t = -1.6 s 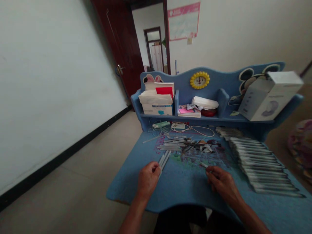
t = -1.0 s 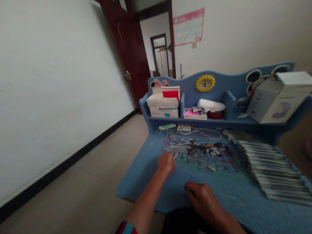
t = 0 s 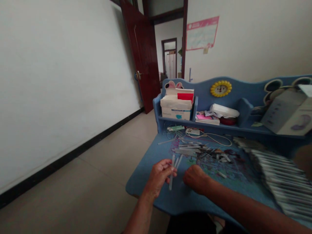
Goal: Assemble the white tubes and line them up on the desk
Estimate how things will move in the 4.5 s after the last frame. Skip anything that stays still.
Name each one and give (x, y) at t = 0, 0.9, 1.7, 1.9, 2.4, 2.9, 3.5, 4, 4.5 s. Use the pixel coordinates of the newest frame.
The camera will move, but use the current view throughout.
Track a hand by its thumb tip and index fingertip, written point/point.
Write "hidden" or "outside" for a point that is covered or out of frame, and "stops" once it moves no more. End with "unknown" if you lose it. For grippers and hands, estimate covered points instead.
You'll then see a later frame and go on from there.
translucent white pen tube: (172, 172) (188, 173) (199, 175) (202, 178) (214, 182) (222, 195) (210, 187) (200, 173) (201, 177)
thin pen refill: hidden (227, 188) (242, 196) (245, 196) hidden hidden hidden hidden hidden
left hand: (175, 168)/(175, 165) (185, 168)/(185, 166) (195, 173)/(195, 171) (198, 177)/(198, 174) (206, 183)/(208, 178) (219, 199)/(216, 194) (213, 192)/(214, 190) (202, 177)/(204, 175) (203, 180)/(206, 180)
right hand: (192, 181)/(191, 185) (227, 190)/(223, 189) (234, 195)/(228, 188) (237, 194)/(231, 188) (226, 195)/(224, 182) (234, 199)/(231, 198) (230, 173)/(227, 174) (233, 160)/(231, 159) (227, 161)/(227, 166)

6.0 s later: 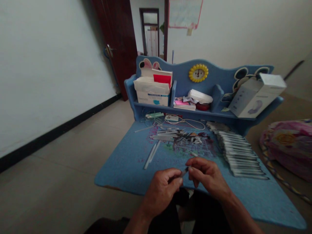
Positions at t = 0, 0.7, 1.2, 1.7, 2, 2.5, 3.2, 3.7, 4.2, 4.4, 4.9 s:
translucent white pen tube: (181, 175) (183, 179) (184, 178) (185, 177) (185, 176) (185, 175) (191, 172) (197, 176) (202, 176) (203, 177) (208, 173)
small black pen tip: (187, 169) (189, 176) (189, 175) (191, 174) (190, 172) hidden hidden hidden hidden hidden (229, 176)
left hand: (181, 180)/(185, 184) (182, 183)/(185, 191) (182, 183)/(186, 188) (183, 183)/(188, 187) (183, 181)/(188, 185) (183, 178)/(187, 176) (185, 177)/(186, 170) (193, 180)/(195, 181) (195, 182)/(196, 177) (196, 181)/(198, 181) (198, 174)/(195, 171)
right hand: (188, 169)/(186, 169) (188, 174)/(194, 184) (189, 173)/(193, 183) (192, 169)/(194, 182) (191, 170)/(196, 186) (190, 171)/(193, 179) (199, 165)/(204, 177) (205, 166)/(209, 178) (217, 166)/(222, 179) (219, 167)/(223, 180) (233, 173)/(222, 172)

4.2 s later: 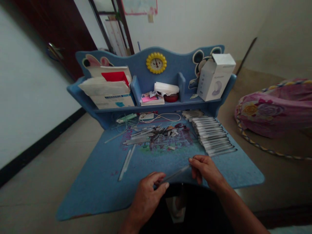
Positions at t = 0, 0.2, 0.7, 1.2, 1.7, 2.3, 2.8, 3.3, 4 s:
translucent white pen tube: (175, 175) (176, 175) (179, 170) (200, 159) (212, 157) (197, 158) (191, 165) (188, 170) (192, 168)
small white pen cap: (171, 148) (171, 148) (171, 148) (171, 148) (174, 151) (180, 163) hidden hidden hidden
small black pen tip: hidden hidden (197, 167) (215, 153) (229, 151) (218, 151) (208, 157) (205, 158) (210, 158)
left hand: (167, 184)/(169, 178) (168, 182)/(171, 181) (169, 174)/(167, 172) (172, 149)/(170, 155) (178, 151)/(177, 154) (180, 166)/(182, 167) (177, 175)/(180, 178) (176, 181)/(177, 190) (182, 177)/(184, 176)
right hand: (188, 159)/(194, 170) (190, 160)/(195, 171) (200, 162)/(192, 164) (205, 157)/(202, 156) (216, 155)/(214, 155) (203, 155)/(202, 155) (194, 162)/(193, 161) (192, 165)/(191, 165) (198, 161)/(196, 163)

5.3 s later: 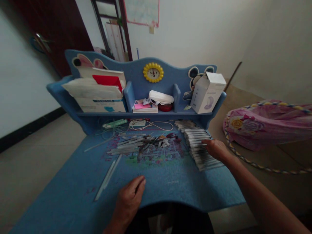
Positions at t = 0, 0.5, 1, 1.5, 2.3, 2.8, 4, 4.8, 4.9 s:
translucent white pen tube: (110, 175) (110, 175) (110, 175) (110, 175) (110, 175) (110, 175) (110, 175) (122, 186) (126, 186)
translucent white pen tube: (107, 177) (107, 177) (107, 177) (107, 177) (107, 177) (107, 177) (107, 177) (107, 177) (88, 181)
thin pen refill: hidden hidden hidden (151, 147) (145, 190) (131, 199) (27, 196) (24, 199) (39, 194)
left hand: (145, 182)/(146, 178) (142, 181)/(145, 180) (139, 183)/(143, 185) (137, 186)/(142, 189) (133, 196)/(139, 185) (127, 198)/(135, 193) (33, 194)/(35, 193) (26, 197)/(31, 195) (39, 193)/(42, 192)
right hand: (207, 146)/(203, 143) (190, 151)/(187, 150) (158, 149)/(158, 148) (153, 150)/(154, 152) (155, 189)/(154, 195) (133, 204)/(137, 203) (141, 166)/(141, 165) (123, 180)/(120, 180) (128, 180)/(123, 180)

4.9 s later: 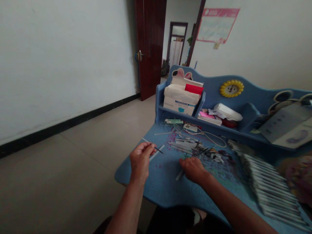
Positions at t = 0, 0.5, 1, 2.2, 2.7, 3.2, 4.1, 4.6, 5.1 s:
translucent white pen tube: (182, 172) (191, 178) (189, 172) (186, 161) (198, 162) (192, 159) (192, 159) (202, 168) (212, 176)
translucent white pen tube: (157, 152) (164, 141) stops
thin pen refill: (153, 146) (158, 152) (157, 149) hidden hidden hidden hidden hidden hidden
small black pen tip: hidden hidden hidden hidden hidden hidden hidden (218, 162) (225, 171)
left hand: (154, 145)/(152, 145) (160, 150)/(158, 151) (159, 148)/(156, 149) (187, 161)/(185, 152) (199, 171)/(199, 165) (194, 166)/(194, 165) (193, 166)/(192, 167) (199, 174)/(199, 176) (205, 183)/(206, 185)
right hand: (188, 167)/(183, 165) (190, 174)/(188, 174) (187, 175)/(184, 169) (190, 169)/(186, 164) (200, 167)/(200, 162) (220, 159)/(218, 156) (212, 154)/(210, 155) (218, 166)/(219, 164) (226, 175)/(226, 172)

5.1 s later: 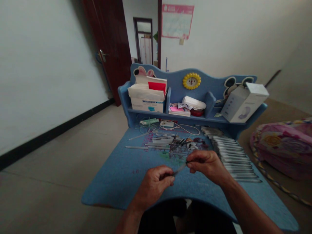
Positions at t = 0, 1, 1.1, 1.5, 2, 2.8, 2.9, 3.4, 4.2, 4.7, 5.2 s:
translucent white pen tube: (179, 170) (186, 180) (187, 182) (190, 183) (191, 184) (191, 184) (191, 184) (191, 184) (193, 179) (194, 178) (218, 169)
small black pen tip: (187, 162) (195, 173) (196, 174) (199, 178) (202, 179) (201, 180) (200, 179) hidden hidden (198, 168) (229, 157)
left hand: (173, 179)/(175, 180) (179, 187)/(180, 193) (180, 188)/(181, 194) (181, 190)/(183, 195) (183, 192)/(184, 196) (183, 191)/(184, 196) (183, 191)/(184, 196) (183, 191)/(184, 195) (185, 183)/(189, 187) (193, 186)/(192, 189) (191, 179)/(190, 182)
right hand: (188, 166)/(188, 163) (194, 174)/(197, 182) (194, 175)/(199, 185) (198, 178)/(197, 180) (199, 182)/(201, 184) (200, 175)/(204, 188) (200, 177)/(201, 184) (199, 178)/(201, 184) (198, 170)/(203, 182) (193, 176)/(191, 180) (222, 160)/(223, 168)

